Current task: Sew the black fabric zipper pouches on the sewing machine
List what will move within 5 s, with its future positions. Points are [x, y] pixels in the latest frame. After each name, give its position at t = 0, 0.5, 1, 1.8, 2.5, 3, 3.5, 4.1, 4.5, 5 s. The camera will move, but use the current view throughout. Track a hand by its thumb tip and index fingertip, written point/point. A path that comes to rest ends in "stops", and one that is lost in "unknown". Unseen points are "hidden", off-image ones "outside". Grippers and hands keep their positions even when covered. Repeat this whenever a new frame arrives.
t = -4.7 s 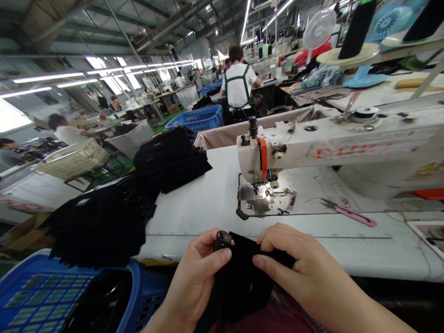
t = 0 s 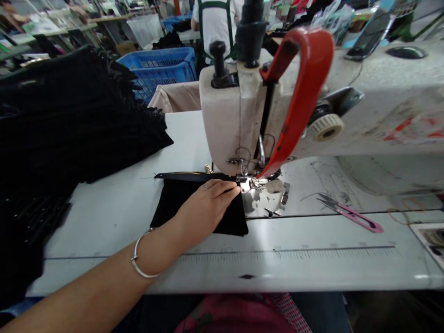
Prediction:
black fabric zipper pouch: [198, 203] [199, 203] [200, 203] [201, 202] [200, 203] [199, 204] [202, 203] [200, 195] [199, 192] [200, 190]
metal swing-away seam guide: [277, 189] [277, 189] [277, 189] [277, 189] [285, 177] [287, 184] [270, 187] stops
left hand: [230, 201]/[243, 193] [230, 201]/[243, 192] [240, 239]/[241, 198] [225, 217]/[243, 203] [223, 214]/[241, 206] [221, 214]/[241, 207] [226, 200]/[238, 190] [232, 210]/[244, 201] [235, 208]/[244, 201] [235, 212]/[242, 204]

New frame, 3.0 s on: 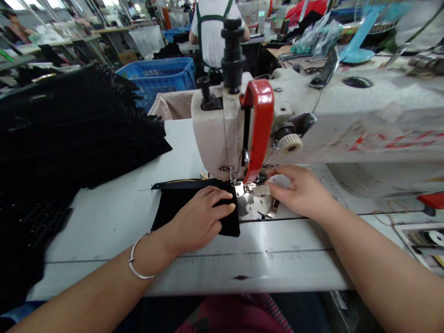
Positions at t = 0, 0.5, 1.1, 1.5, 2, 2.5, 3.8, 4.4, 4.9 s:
black fabric zipper pouch: [196, 207] [198, 206] [196, 199] [196, 196] [196, 194] [200, 195] [195, 188] [192, 174] [189, 177]
metal swing-away seam guide: [276, 188] [260, 191] stops
left hand: [217, 217]/[236, 210] [221, 204]/[232, 193] [227, 213]/[238, 205] [229, 211]/[238, 204] [230, 215]/[237, 207] [228, 214]/[236, 213] [224, 210]/[235, 212] [223, 189]/[232, 190] [223, 189]/[231, 189]
right hand: [267, 187]/[262, 184] [250, 202]/[246, 202] [246, 231]/[239, 231] [244, 230]/[232, 225] [246, 229]/[238, 228] [252, 225]/[241, 224] [249, 221]/[234, 217] [246, 214]/[234, 206] [245, 213]/[234, 206]

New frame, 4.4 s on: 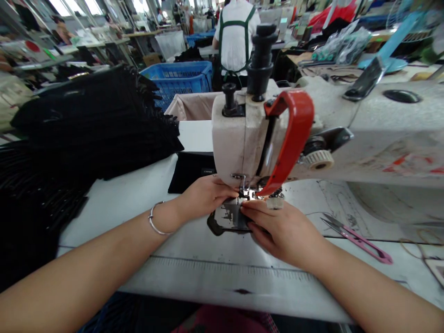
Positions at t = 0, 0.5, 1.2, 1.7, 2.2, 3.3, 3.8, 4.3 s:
black fabric zipper pouch: [201, 176] [198, 179] [224, 251] [214, 246] [211, 232] [217, 237] stops
left hand: [231, 194]/[239, 196] [231, 194]/[239, 195] [230, 209]/[240, 202] [224, 209]/[239, 201] [192, 242]/[182, 222] [231, 299]/[245, 297] [230, 300]/[239, 298] [226, 289]/[232, 282]
right hand: [252, 224]/[241, 214] [252, 222]/[241, 214] [256, 224]/[245, 219] [253, 228]/[238, 219] [244, 242]/[234, 221] [256, 322]/[245, 311] [251, 322]/[244, 308] [257, 323]/[250, 317]

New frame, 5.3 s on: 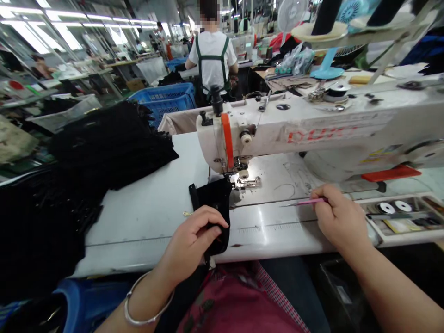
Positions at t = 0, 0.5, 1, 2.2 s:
pink thread snips: [307, 202] [279, 197] [258, 221] [249, 236]
right hand: [318, 202]/[311, 202] [286, 202]/[278, 191] [258, 222]/[257, 231] [244, 236]/[253, 249]

